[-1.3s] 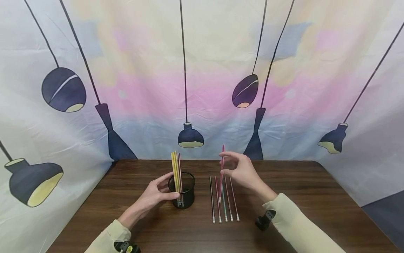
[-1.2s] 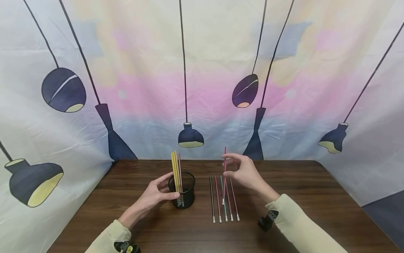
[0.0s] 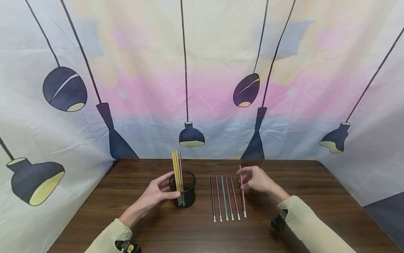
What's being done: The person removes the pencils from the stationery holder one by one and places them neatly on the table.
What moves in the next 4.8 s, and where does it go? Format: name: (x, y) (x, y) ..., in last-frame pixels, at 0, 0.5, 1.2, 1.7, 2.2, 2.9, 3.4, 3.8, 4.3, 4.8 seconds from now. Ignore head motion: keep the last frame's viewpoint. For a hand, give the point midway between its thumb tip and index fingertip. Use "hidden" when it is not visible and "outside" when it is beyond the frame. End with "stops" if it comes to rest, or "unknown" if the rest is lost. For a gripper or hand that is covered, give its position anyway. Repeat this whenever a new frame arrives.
red striped pencil: (242, 191) (242, 194) (241, 195) (241, 196) (239, 197) (239, 196) (236, 181) stops
right hand: (234, 182) (233, 185) (231, 187) (230, 188) (230, 188) (231, 188) (226, 181) (209, 178) (188, 174) (177, 173)

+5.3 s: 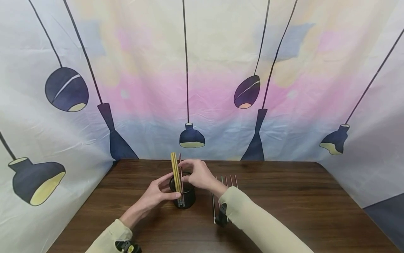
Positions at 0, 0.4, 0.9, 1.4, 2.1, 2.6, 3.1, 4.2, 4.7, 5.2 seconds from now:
red striped pencil: (181, 179) (183, 178) (184, 178) (185, 178) (187, 174) (189, 169) (191, 160) (217, 166) (228, 173) (240, 181)
right hand: (174, 173) (175, 171) (176, 171) (176, 173) (178, 168) (179, 163) (182, 153) (209, 158) (220, 165) (232, 172)

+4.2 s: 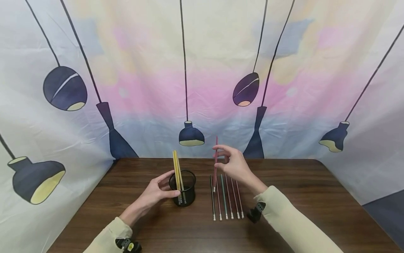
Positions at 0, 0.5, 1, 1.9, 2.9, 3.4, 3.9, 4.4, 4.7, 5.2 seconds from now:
red striped pencil: (216, 164) (227, 172) (240, 179) (247, 191) (245, 194) (245, 195) (245, 196) (241, 180) stops
right hand: (208, 157) (219, 164) (232, 171) (239, 184) (235, 188) (235, 189) (235, 189) (235, 186) (226, 178) (198, 172)

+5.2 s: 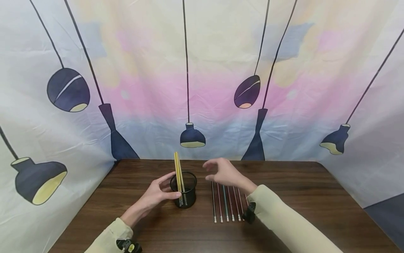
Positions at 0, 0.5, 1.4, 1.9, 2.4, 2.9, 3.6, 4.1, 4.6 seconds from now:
yellow pencil: (181, 177) (181, 177) (182, 177) (184, 177) (184, 177) (187, 173) (190, 166) (191, 158) (203, 157)
right hand: (199, 174) (181, 172) (173, 172) (176, 170) (176, 172) (178, 166) (181, 157) (183, 150) (195, 148)

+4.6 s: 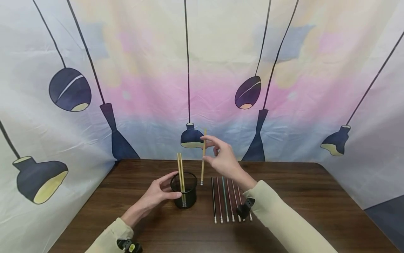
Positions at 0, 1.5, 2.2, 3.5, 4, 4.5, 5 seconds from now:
yellow pencil: (203, 157) (254, 189) (255, 194) (254, 196) (253, 196) (248, 188) (248, 188)
right hand: (196, 148) (246, 181) (246, 186) (241, 189) (241, 190) (235, 183) (209, 178)

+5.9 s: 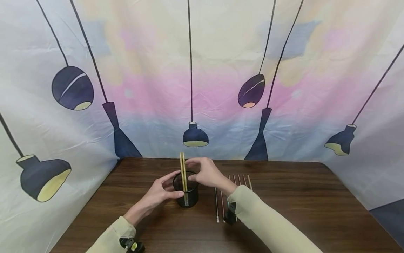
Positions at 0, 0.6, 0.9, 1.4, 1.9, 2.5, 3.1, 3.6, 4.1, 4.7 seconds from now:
yellow pencil: (186, 178) (186, 178) (188, 176) (187, 177) (190, 173) (190, 168) (192, 157) (202, 153) (223, 160) (243, 173)
right hand: (181, 171) (178, 171) (179, 169) (179, 171) (180, 167) (181, 161) (183, 150) (194, 146) (214, 152) (234, 164)

